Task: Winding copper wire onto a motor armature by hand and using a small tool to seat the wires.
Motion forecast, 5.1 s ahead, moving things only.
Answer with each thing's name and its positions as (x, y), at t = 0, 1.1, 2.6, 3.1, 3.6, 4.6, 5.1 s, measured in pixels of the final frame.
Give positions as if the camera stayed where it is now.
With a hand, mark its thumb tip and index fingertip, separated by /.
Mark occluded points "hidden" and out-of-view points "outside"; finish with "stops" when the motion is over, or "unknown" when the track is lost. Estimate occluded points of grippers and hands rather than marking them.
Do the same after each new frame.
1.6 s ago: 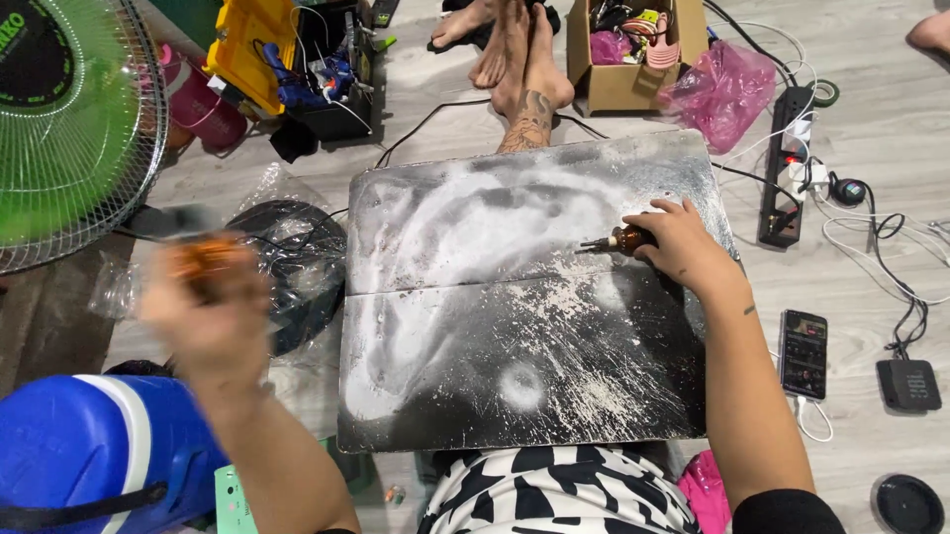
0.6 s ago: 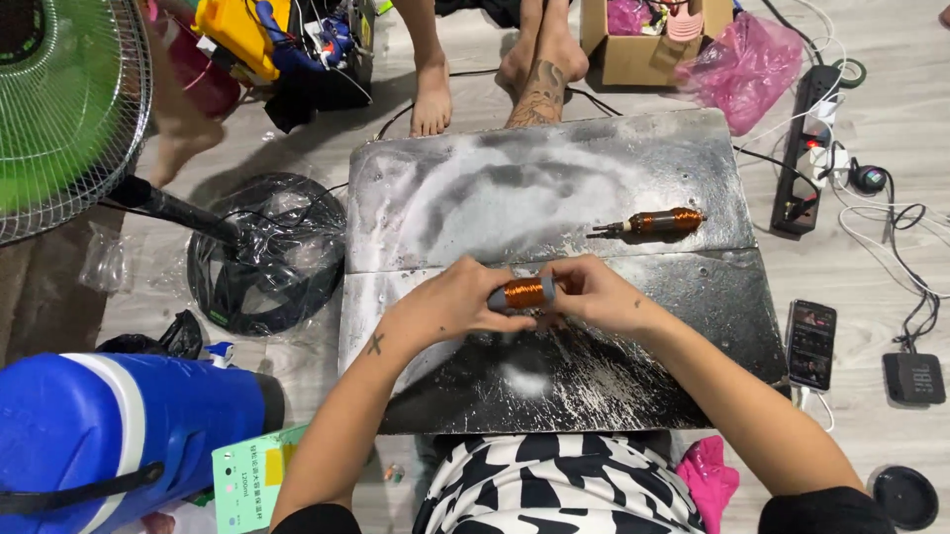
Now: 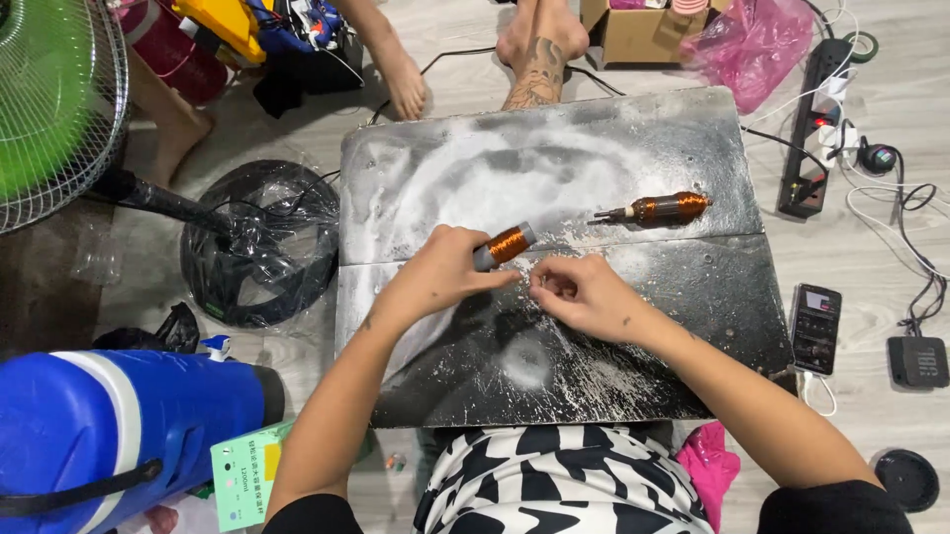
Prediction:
gray spool of copper wire: (505, 246) (508, 260) (546, 304) (524, 213) (542, 283) (537, 221) (546, 272)
left hand: (510, 274)/(484, 272) (518, 309)/(493, 307) (540, 328)/(525, 327) (526, 244)/(517, 234) (533, 300)/(528, 286) (544, 232)/(528, 212) (551, 285)/(540, 272)
right hand: (539, 292)/(532, 293) (536, 276)/(531, 273) (557, 234)/(550, 229) (553, 248)/(549, 243) (558, 241)/(556, 239) (558, 233)/(555, 231) (566, 232)/(565, 232)

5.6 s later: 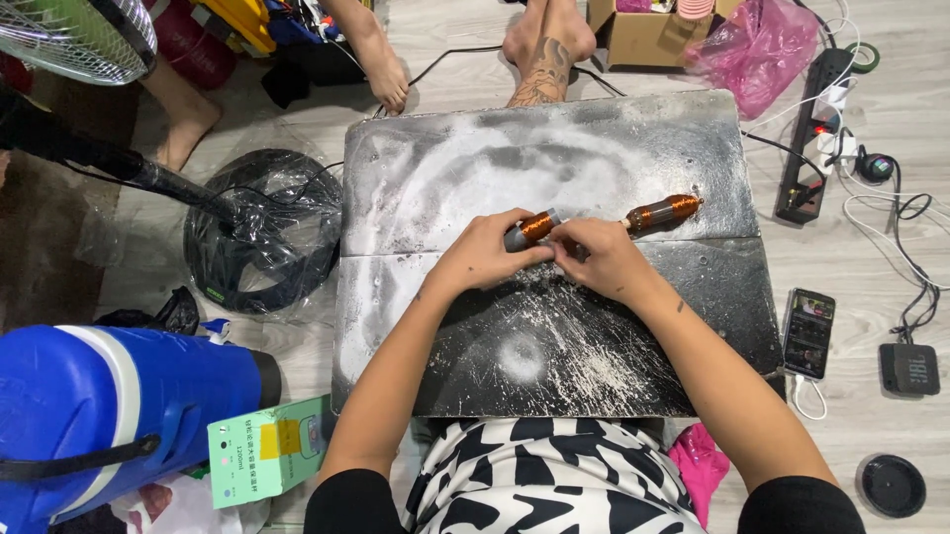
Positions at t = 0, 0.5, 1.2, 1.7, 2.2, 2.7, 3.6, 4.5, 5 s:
gray spool of copper wire: (534, 228) (514, 210) (319, 151) (432, 237) (475, 292) (486, 273) (489, 265) (515, 302) (492, 249)
left hand: (553, 253)/(535, 227) (527, 212)/(515, 213) (333, 132)/(334, 149) (456, 253)/(431, 226) (499, 317)/(479, 292) (498, 289)/(475, 276) (499, 289)/(483, 272) (522, 319)/(505, 317) (503, 276)/(488, 267)
right hand: (557, 246)/(551, 237) (659, 235)/(646, 201) (663, 220)/(652, 182) (541, 274)/(526, 223) (514, 290)/(500, 287) (515, 305)/(511, 302) (531, 289)/(521, 285) (533, 266)/(526, 262) (528, 279)/(524, 272)

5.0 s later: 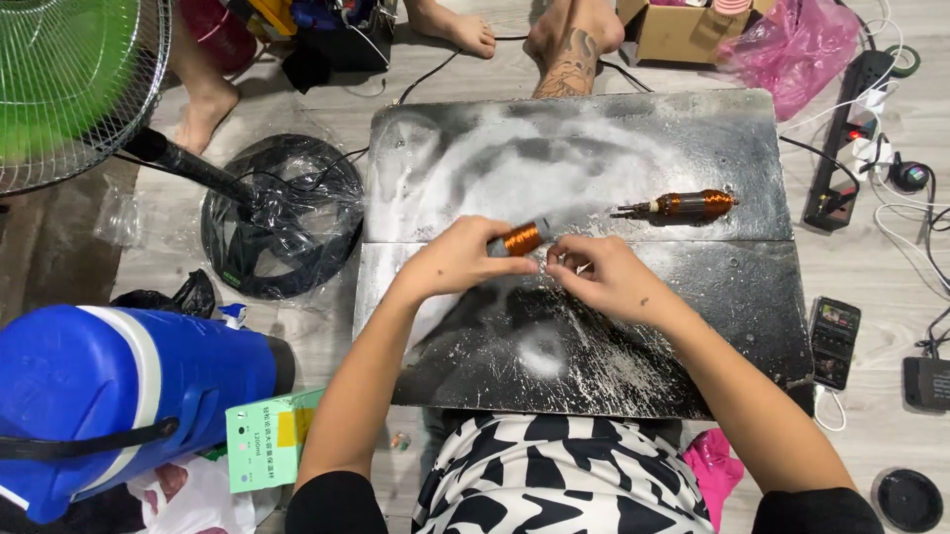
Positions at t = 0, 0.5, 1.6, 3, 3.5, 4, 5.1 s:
gray spool of copper wire: (520, 239) (535, 265) (529, 247) (544, 287) (540, 234) (536, 212) (541, 215)
left hand: (530, 267)/(514, 258) (539, 284)/(520, 283) (541, 282)/(513, 270) (535, 308)/(511, 302) (540, 259)/(510, 266) (536, 237)/(513, 244) (552, 230)/(548, 218)
right hand: (555, 271)/(551, 264) (552, 274)/(553, 275) (550, 264)/(548, 262) (559, 246)/(550, 241) (558, 261)/(558, 258) (567, 264)/(564, 265) (572, 241)/(572, 242)

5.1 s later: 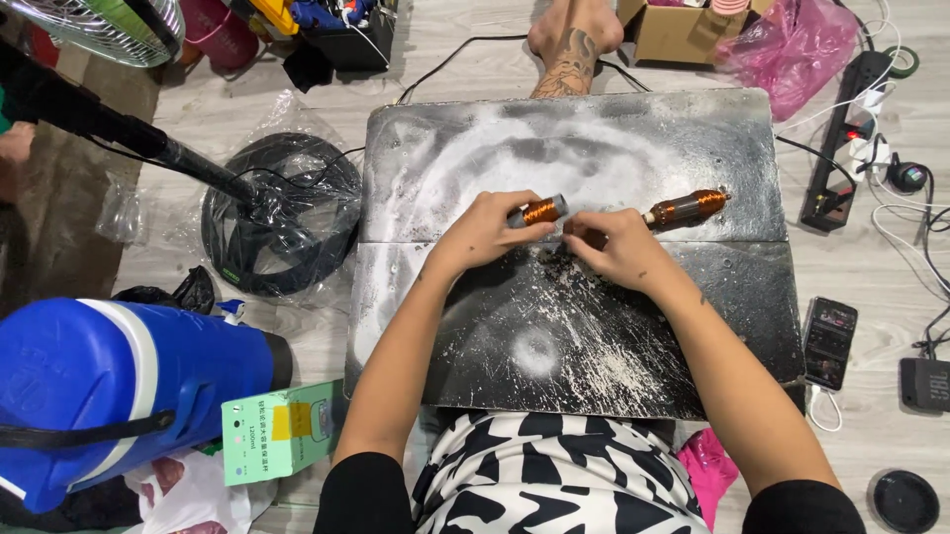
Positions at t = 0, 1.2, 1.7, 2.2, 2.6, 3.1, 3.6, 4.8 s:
gray spool of copper wire: (537, 212) (550, 247) (549, 216) (560, 249) (571, 243) (571, 219) (566, 222) (443, 181)
copper-wound motor armature: (678, 212) (678, 212) (678, 212) (678, 212) (678, 212) (678, 212) (638, 207) (699, 194)
left hand: (548, 226)/(545, 215) (558, 261)/(543, 257) (572, 223)/(556, 225) (579, 260)/(566, 254) (573, 257)/(558, 237) (598, 220)/(577, 222) (585, 222)/(567, 235) (471, 198)/(448, 183)
right hand: (569, 238)/(569, 239) (573, 239)/(572, 234) (583, 229)/(577, 225) (594, 240)/(587, 235) (592, 243)/(589, 237) (599, 235)/(598, 229) (652, 225)/(634, 184) (558, 200)/(546, 152)

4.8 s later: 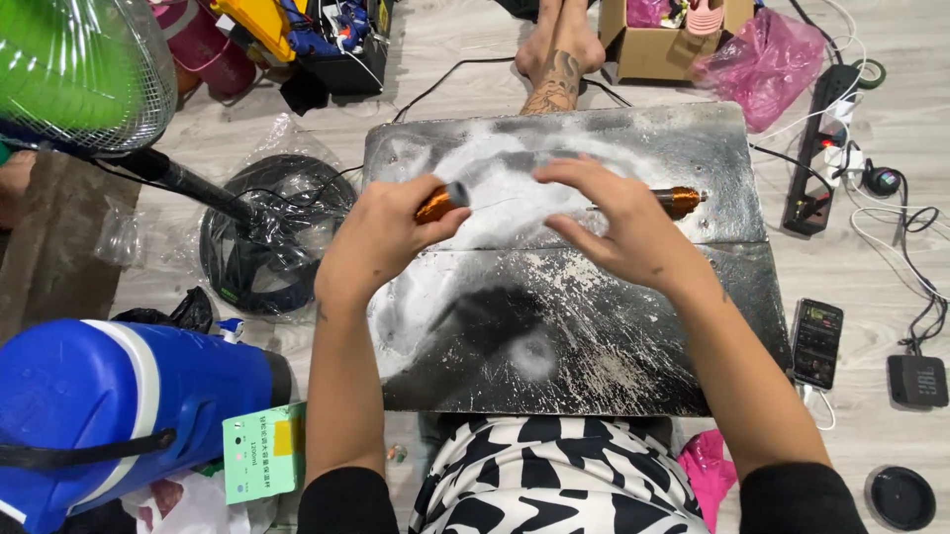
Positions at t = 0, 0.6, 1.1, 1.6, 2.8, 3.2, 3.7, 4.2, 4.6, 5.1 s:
gray spool of copper wire: (438, 202) (496, 227) (507, 182) (523, 210) (532, 223) (536, 201) (528, 185) (546, 225) (527, 178) (539, 228)
left hand: (464, 216)/(443, 203) (518, 238)/(488, 247) (527, 199)/(494, 202) (541, 227)/(531, 225) (544, 243)/(532, 229) (544, 224)/(536, 218) (549, 202)/(532, 192) (549, 241)/(546, 230) (540, 194)/(522, 180) (547, 247)/(538, 242)
right hand: (546, 217)/(533, 173) (511, 207)/(518, 211) (545, 198)/(543, 194) (562, 195)/(554, 201) (563, 195)/(551, 195) (567, 204)/(569, 205) (569, 192)/(557, 187) (569, 200)/(571, 202) (567, 198)/(566, 199) (567, 199)/(553, 199)

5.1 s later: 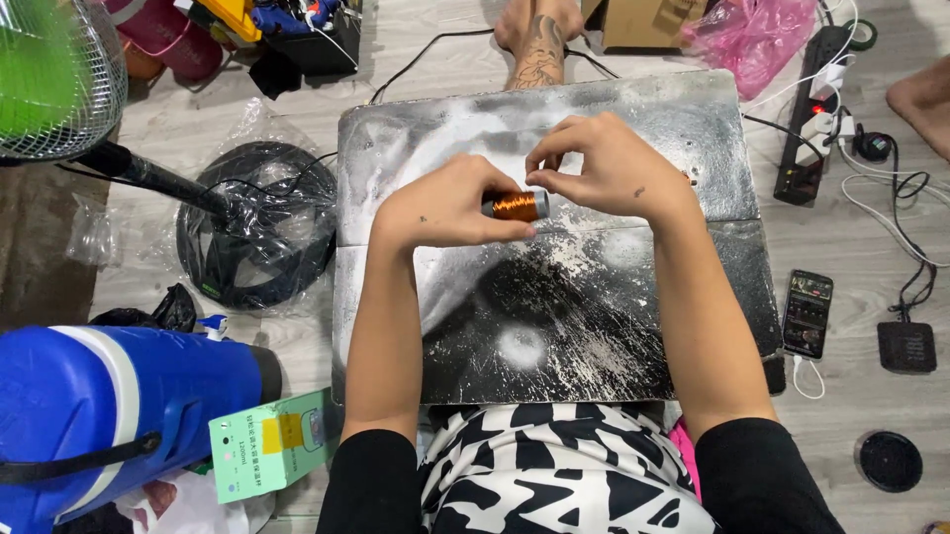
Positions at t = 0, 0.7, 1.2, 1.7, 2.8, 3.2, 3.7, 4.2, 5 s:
gray spool of copper wire: (515, 206) (500, 174) (512, 166) (546, 207) (523, 172) (523, 198) (494, 180) (510, 215) (516, 207)
left hand: (523, 226)/(515, 221) (515, 193)/(507, 187) (520, 185)/(509, 187) (552, 232)/(530, 239) (534, 198)/(515, 199) (534, 226)/(512, 232) (503, 203)/(483, 208) (516, 237)/(500, 239) (528, 229)/(509, 224)
right hand: (544, 174)/(530, 174) (547, 172)/(531, 172) (539, 179)/(541, 172) (567, 173)/(571, 176) (555, 177)/(554, 176) (551, 186)/(540, 183) (536, 208)/(535, 205) (532, 218)/(532, 218) (545, 212)/(541, 210)

